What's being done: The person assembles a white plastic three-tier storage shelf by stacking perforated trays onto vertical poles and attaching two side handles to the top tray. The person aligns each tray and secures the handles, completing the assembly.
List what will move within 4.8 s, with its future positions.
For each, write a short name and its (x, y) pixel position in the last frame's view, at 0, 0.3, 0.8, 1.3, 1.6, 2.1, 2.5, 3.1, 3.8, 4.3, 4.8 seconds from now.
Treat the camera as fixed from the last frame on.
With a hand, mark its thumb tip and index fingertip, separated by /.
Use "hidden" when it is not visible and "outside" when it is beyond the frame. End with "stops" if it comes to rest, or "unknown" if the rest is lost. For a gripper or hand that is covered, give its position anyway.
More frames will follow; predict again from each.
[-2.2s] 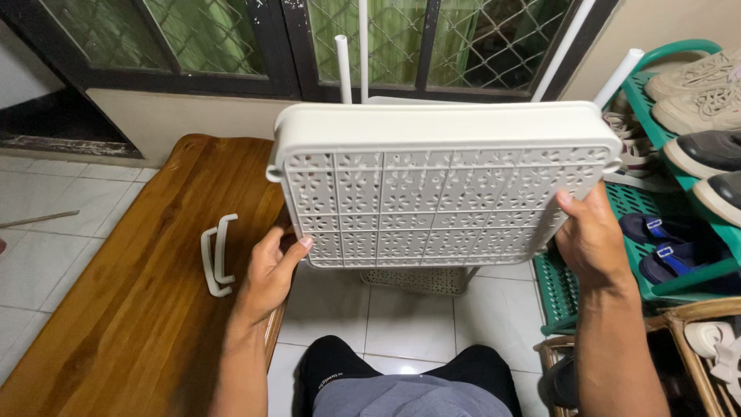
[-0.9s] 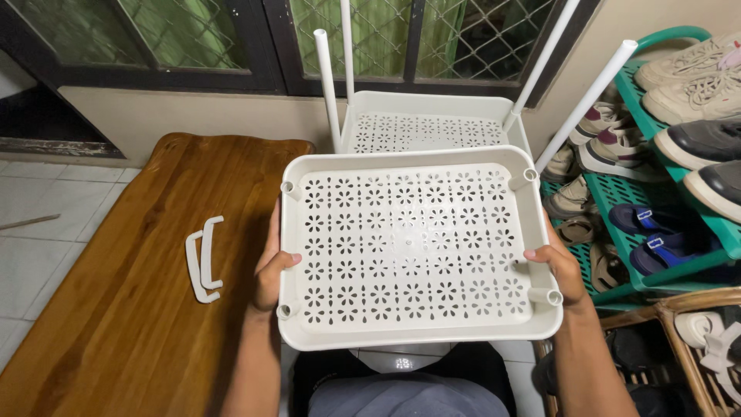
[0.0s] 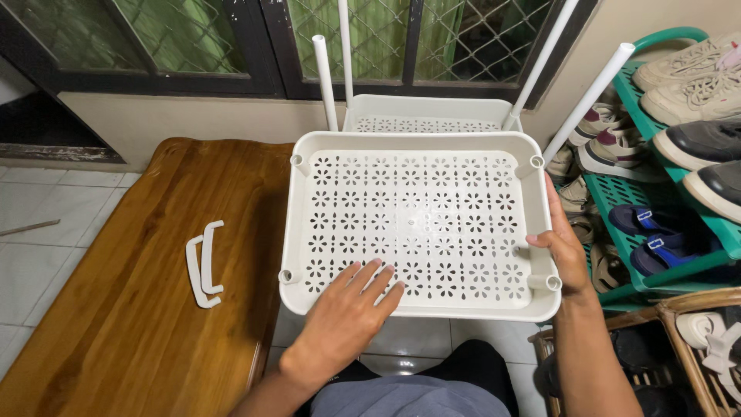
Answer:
white perforated plastic tray: (415, 225) (409, 221) (415, 214) (430, 193) (451, 112) outside outside outside outside stops
left hand: (381, 311)/(399, 279) (375, 310)/(378, 304) (374, 306)/(382, 299) (369, 314)/(373, 275) (332, 231)/(313, 203) (337, 83)/(318, 20) (336, 73)/(314, 7) (280, 37)/outside (289, 56)/(285, 5) stops
right hand: (535, 244)/(538, 174) (541, 230)/(564, 175) (448, 310)/(434, 279) (477, 297)/(472, 280) (510, 237)/(505, 213) (506, 74)/(530, 49) (494, 59)/(517, 36) (500, 60)/(518, 34) (500, 66)/(516, 36) (501, 72)/(513, 35) (503, 72)/(513, 30)

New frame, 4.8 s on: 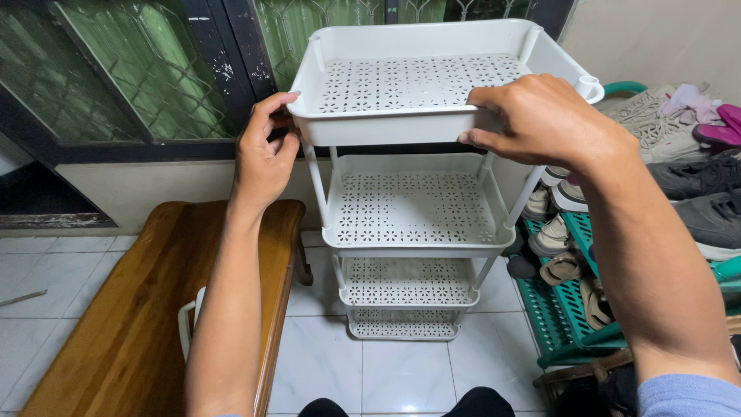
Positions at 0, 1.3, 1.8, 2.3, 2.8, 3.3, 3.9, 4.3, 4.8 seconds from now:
left hand: (296, 134)/(293, 96) (293, 126)/(295, 96) (285, 90)/(326, 103) (282, 94)/(319, 107) (438, 160)/(437, 104) (449, 113)/(493, 90) (449, 117)/(493, 91) stops
right hand: (471, 137)/(475, 106) (467, 115)/(485, 109) (496, 112)/(517, 114) (561, 102)/(570, 83) (543, 151)/(603, 107) (560, 126)/(608, 71) (560, 126)/(619, 73) (561, 130)/(618, 75) (554, 137)/(601, 78)

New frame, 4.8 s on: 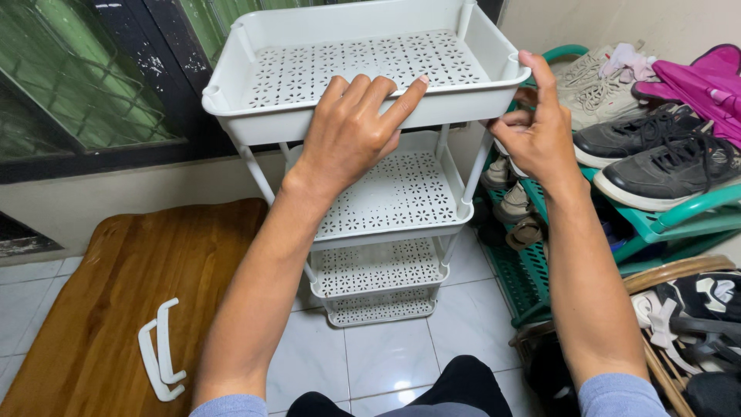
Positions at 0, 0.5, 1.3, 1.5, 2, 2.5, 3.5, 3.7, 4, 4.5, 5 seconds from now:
left hand: (384, 110)/(421, 78) (393, 128)/(417, 83) (218, 33)/(239, 46) (233, 24)/(260, 35) (238, 35)/(252, 56) (238, 31)/(265, 37) (270, 20)/(250, 0) (400, 138)/(394, 58) (390, 125)/(407, 75) (392, 130)/(406, 78) (391, 128)/(403, 80)
right hand: (493, 116)/(529, 53) (494, 112)/(525, 61) (498, 115)/(529, 63) (495, 113)/(530, 62) (496, 111)/(532, 63) (494, 111)/(532, 62) (495, 113)/(529, 63) (496, 113)/(532, 59) (500, 114)/(532, 60) (496, 117)/(532, 57) (520, 17)/(492, 31)

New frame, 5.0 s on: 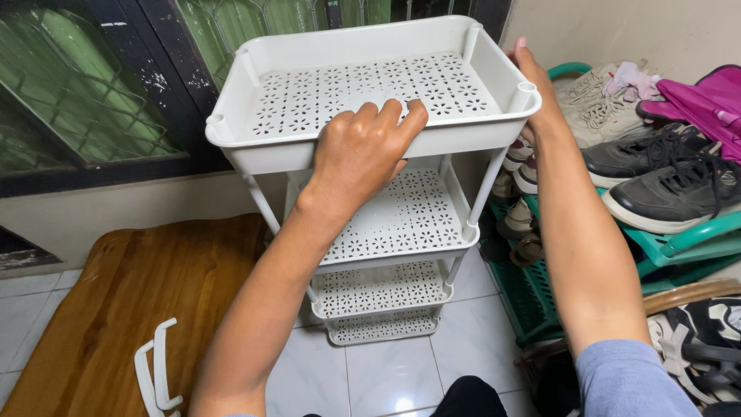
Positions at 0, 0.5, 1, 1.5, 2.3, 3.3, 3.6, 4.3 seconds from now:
left hand: (395, 153)/(408, 107) (395, 151)/(404, 115) (397, 152)/(403, 118) (390, 135)/(403, 113) (204, 152)/(249, 127) (211, 135)/(248, 126) (214, 138)/(253, 132) (346, 158)/(345, 120)
right hand: (525, 40)/(497, 52) (485, 28)/(468, 50) (485, 31)/(467, 50) (482, 26)/(469, 53) (526, 124)/(507, 103) (523, 124)/(510, 105) (520, 124)/(505, 109) (396, 165)/(423, 115)

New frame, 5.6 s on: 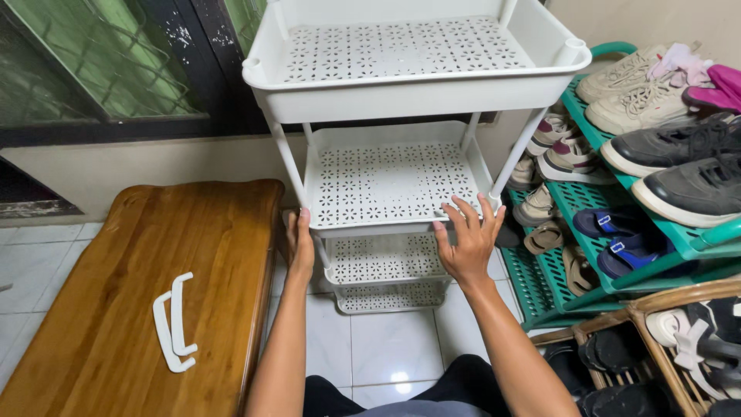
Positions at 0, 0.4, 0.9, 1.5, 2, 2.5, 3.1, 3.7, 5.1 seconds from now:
left hand: (302, 209)/(303, 205) (298, 208)/(314, 202) (314, 214)/(307, 197) (310, 222)/(321, 212) (306, 225)/(310, 210) (322, 263)/(326, 260) (323, 268)/(326, 264) (370, 243)/(359, 231) (391, 207)/(370, 197)
right hand: (438, 222)/(445, 207) (436, 219)/(444, 209) (439, 221)/(448, 209) (502, 196)/(483, 191) (504, 196)/(486, 187) (503, 193)/(485, 186) (501, 193)/(481, 186) (495, 228)/(486, 218) (466, 258)/(464, 249)

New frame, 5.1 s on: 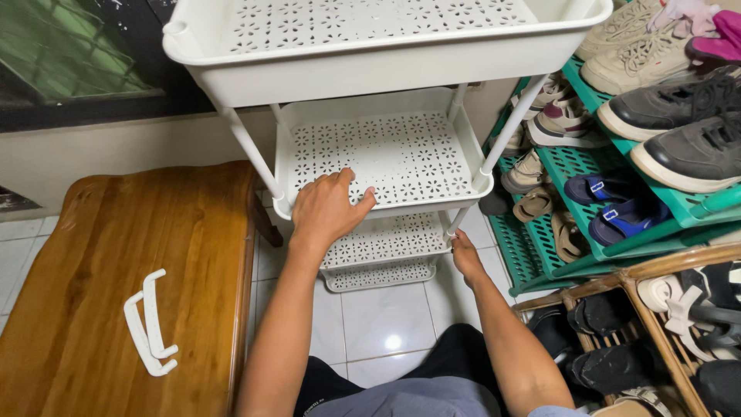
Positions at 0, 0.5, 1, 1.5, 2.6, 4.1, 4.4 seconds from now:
white perforated plastic tray: (384, 25) (384, 25) (384, 25) (384, 25) (384, 25) (378, 3) outside
left hand: (371, 192)/(348, 181) (370, 194)/(349, 183) (370, 194)/(354, 178) (239, 147)/(240, 140) (259, 125)/(260, 123) (224, 46)/outside (323, 90)/(258, 17)
right hand: (454, 235)/(451, 225) (477, 180)/(481, 162) (477, 183)/(473, 162) (477, 179)/(472, 159) (478, 175)/(483, 158) (511, 74)/outside (629, 34)/outside

